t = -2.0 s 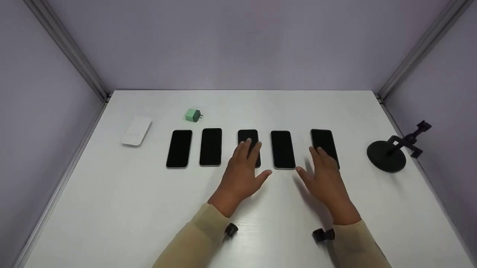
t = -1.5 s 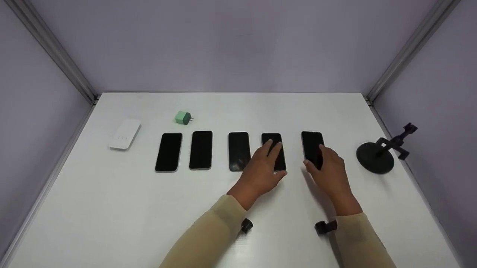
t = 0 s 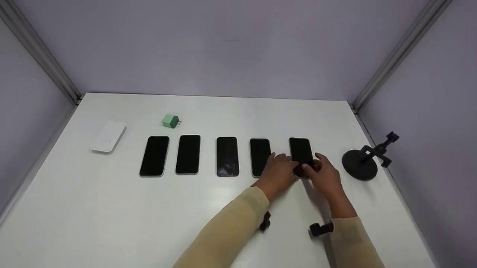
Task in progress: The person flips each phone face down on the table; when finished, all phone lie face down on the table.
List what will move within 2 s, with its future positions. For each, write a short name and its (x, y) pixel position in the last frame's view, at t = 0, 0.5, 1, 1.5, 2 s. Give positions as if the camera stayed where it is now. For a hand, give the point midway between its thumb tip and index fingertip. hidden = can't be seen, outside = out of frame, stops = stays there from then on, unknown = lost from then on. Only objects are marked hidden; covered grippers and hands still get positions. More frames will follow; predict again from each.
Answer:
left hand: (297, 168) (297, 168) (297, 168) (299, 165) (300, 138)

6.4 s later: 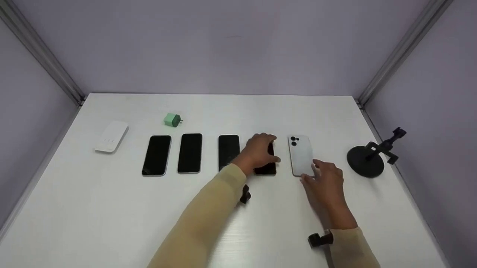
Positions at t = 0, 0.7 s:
left hand: (277, 148) (255, 149)
right hand: (309, 166) (276, 162)

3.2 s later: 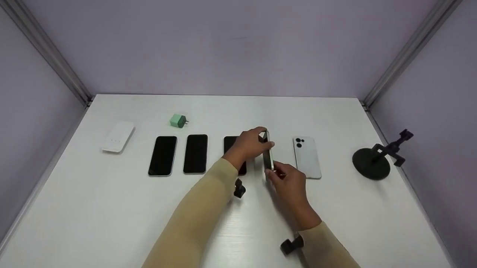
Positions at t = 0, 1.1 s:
left hand: (270, 135) (262, 144)

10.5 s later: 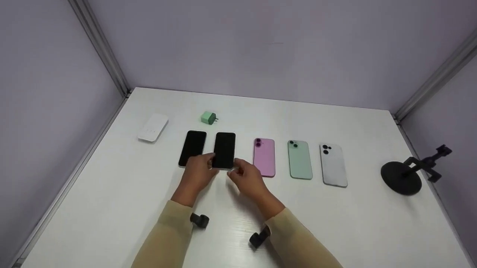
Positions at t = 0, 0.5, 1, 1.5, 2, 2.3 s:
left hand: (218, 160) (218, 159) (218, 160) (218, 161) (224, 156) (232, 139)

